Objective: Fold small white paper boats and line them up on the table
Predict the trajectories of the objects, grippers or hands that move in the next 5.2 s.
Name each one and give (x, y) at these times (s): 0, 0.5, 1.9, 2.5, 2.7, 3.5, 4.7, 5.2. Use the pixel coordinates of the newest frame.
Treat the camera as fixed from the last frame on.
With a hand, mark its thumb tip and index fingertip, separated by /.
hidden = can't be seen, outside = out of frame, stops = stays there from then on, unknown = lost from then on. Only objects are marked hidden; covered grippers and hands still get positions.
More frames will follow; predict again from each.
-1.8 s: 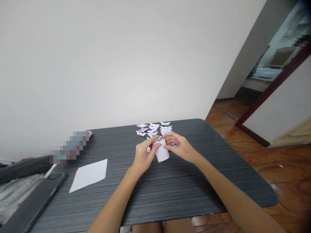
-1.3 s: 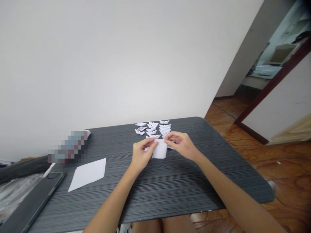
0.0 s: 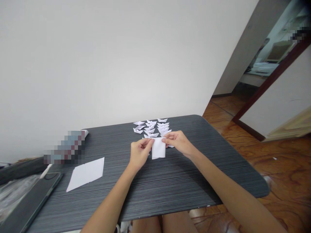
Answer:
small white folded paper: (158, 148) (158, 147) (160, 142) (161, 145) (162, 141) (161, 148) stops
left hand: (154, 141)/(155, 143) (153, 140)/(153, 142) (157, 143)/(156, 143) (154, 143)/(157, 145) (160, 145)/(161, 142) (159, 145)/(160, 140) (157, 145)/(159, 143) (157, 144)/(159, 142)
right hand: (161, 141)/(162, 142) (160, 144)/(160, 146) (162, 142)/(163, 147) (168, 142)/(163, 143) (166, 141)/(161, 140) (163, 142)/(163, 143) stops

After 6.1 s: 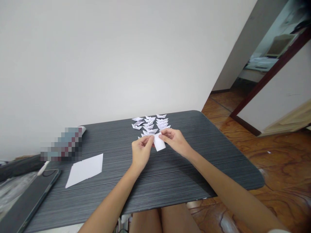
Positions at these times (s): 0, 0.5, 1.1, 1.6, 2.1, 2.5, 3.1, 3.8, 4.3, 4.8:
small white folded paper: (159, 142) (160, 143) (157, 141) (162, 139) (159, 138) (158, 137) (158, 135) (155, 135) (158, 139) (157, 139)
left hand: (155, 137)/(157, 139) (157, 139)/(157, 141) (153, 138)/(154, 136) (156, 141)/(159, 144) (159, 141)/(158, 142) (157, 138)/(156, 144) (152, 134)/(152, 143) (148, 134)/(149, 133) (154, 138)/(152, 134) (153, 138)/(151, 136)
right hand: (158, 137)/(159, 137) (157, 139)/(159, 142) (158, 141)/(154, 135) (161, 137)/(159, 134) (160, 137)/(163, 143) (157, 139)/(158, 141) (157, 137)/(160, 140) (155, 142)/(153, 135) (158, 140)/(154, 125) (159, 141)/(153, 133)

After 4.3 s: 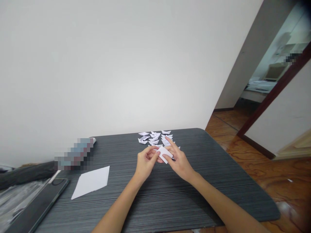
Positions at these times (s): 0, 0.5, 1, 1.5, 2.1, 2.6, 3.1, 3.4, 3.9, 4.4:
small white folded paper: (165, 154) (164, 154) (166, 154) (167, 156) (169, 157) (169, 157) (169, 160) stops
left hand: (162, 153)/(160, 149) (161, 153)/(159, 151) (161, 151)/(160, 151) (162, 154)/(164, 162) (164, 157)/(165, 163) (165, 157)/(165, 164) (167, 159)/(168, 168) (168, 161)/(165, 169) stops
right hand: (165, 155)/(162, 141) (166, 156)/(161, 148) (166, 154)/(162, 152) (167, 156)/(162, 156) (170, 157)/(166, 159) (171, 157)/(166, 161) (170, 160)/(168, 165) (170, 160)/(168, 166) (168, 157)/(164, 151) (168, 158)/(163, 152)

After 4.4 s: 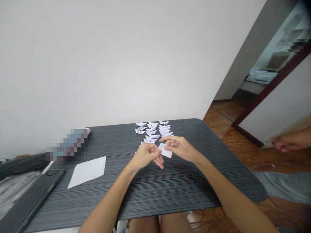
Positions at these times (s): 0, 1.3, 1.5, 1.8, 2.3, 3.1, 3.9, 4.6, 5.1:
small white folded paper: (165, 150) (164, 139) (164, 139) (164, 141) (164, 143) (165, 142) (161, 142) stops
left hand: (165, 151)/(162, 157) (160, 145)/(161, 144) (161, 145)/(162, 145) (160, 143)/(161, 140) (162, 145)/(161, 148) (163, 144)/(162, 150) (159, 142)/(159, 145) (160, 144)/(164, 141) (160, 144)/(165, 142)
right hand: (165, 148)/(160, 142) (164, 144)/(164, 143) (164, 142)/(165, 143) (164, 140)/(166, 142) (164, 142)/(166, 145) (162, 144)/(162, 136) (162, 147)/(160, 137) (164, 142)/(160, 141) (164, 142)/(162, 147)

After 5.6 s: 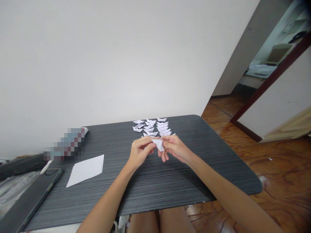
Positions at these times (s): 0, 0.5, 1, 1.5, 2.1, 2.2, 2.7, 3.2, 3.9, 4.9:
small white folded paper: (158, 144) (159, 145) (159, 144) (157, 143) (155, 145) (156, 145) (155, 138) (158, 162) (163, 170) (163, 170)
left hand: (156, 144)/(161, 140) (156, 144)/(161, 140) (155, 144)/(162, 141) (154, 141)/(158, 143) (154, 143)/(156, 145) (153, 144)/(156, 143) (154, 141)/(156, 137) (158, 155)/(161, 148) (160, 176)/(164, 171) (159, 171)/(161, 172)
right hand: (160, 141)/(157, 147) (160, 141)/(157, 148) (160, 141)/(158, 148) (160, 139)/(157, 138) (160, 143)/(156, 141) (162, 142)/(157, 141) (158, 148)/(153, 147) (159, 158)/(157, 152) (165, 176)/(161, 174) (165, 167)/(165, 170)

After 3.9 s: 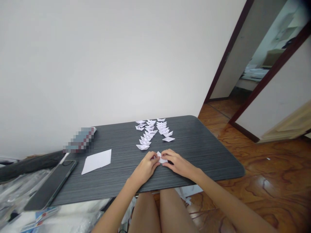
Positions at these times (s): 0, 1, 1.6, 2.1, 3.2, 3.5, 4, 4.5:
small white folded paper: (162, 159) (161, 159) (159, 154) (152, 135) (152, 133) (154, 131) (152, 131) (152, 134)
left hand: (159, 163)/(163, 160) (158, 159)/(160, 161) (156, 153)/(156, 152) (150, 135)/(149, 133) (150, 132)/(149, 125) (146, 130)/(149, 129) (150, 132)/(151, 137) (149, 133)/(151, 132)
right hand: (163, 163)/(160, 162) (163, 157)/(163, 160) (162, 151)/(162, 151) (154, 134)/(156, 133) (154, 132)/(151, 127) (156, 130)/(154, 130) (154, 133)/(155, 135) (156, 131)/(153, 131)

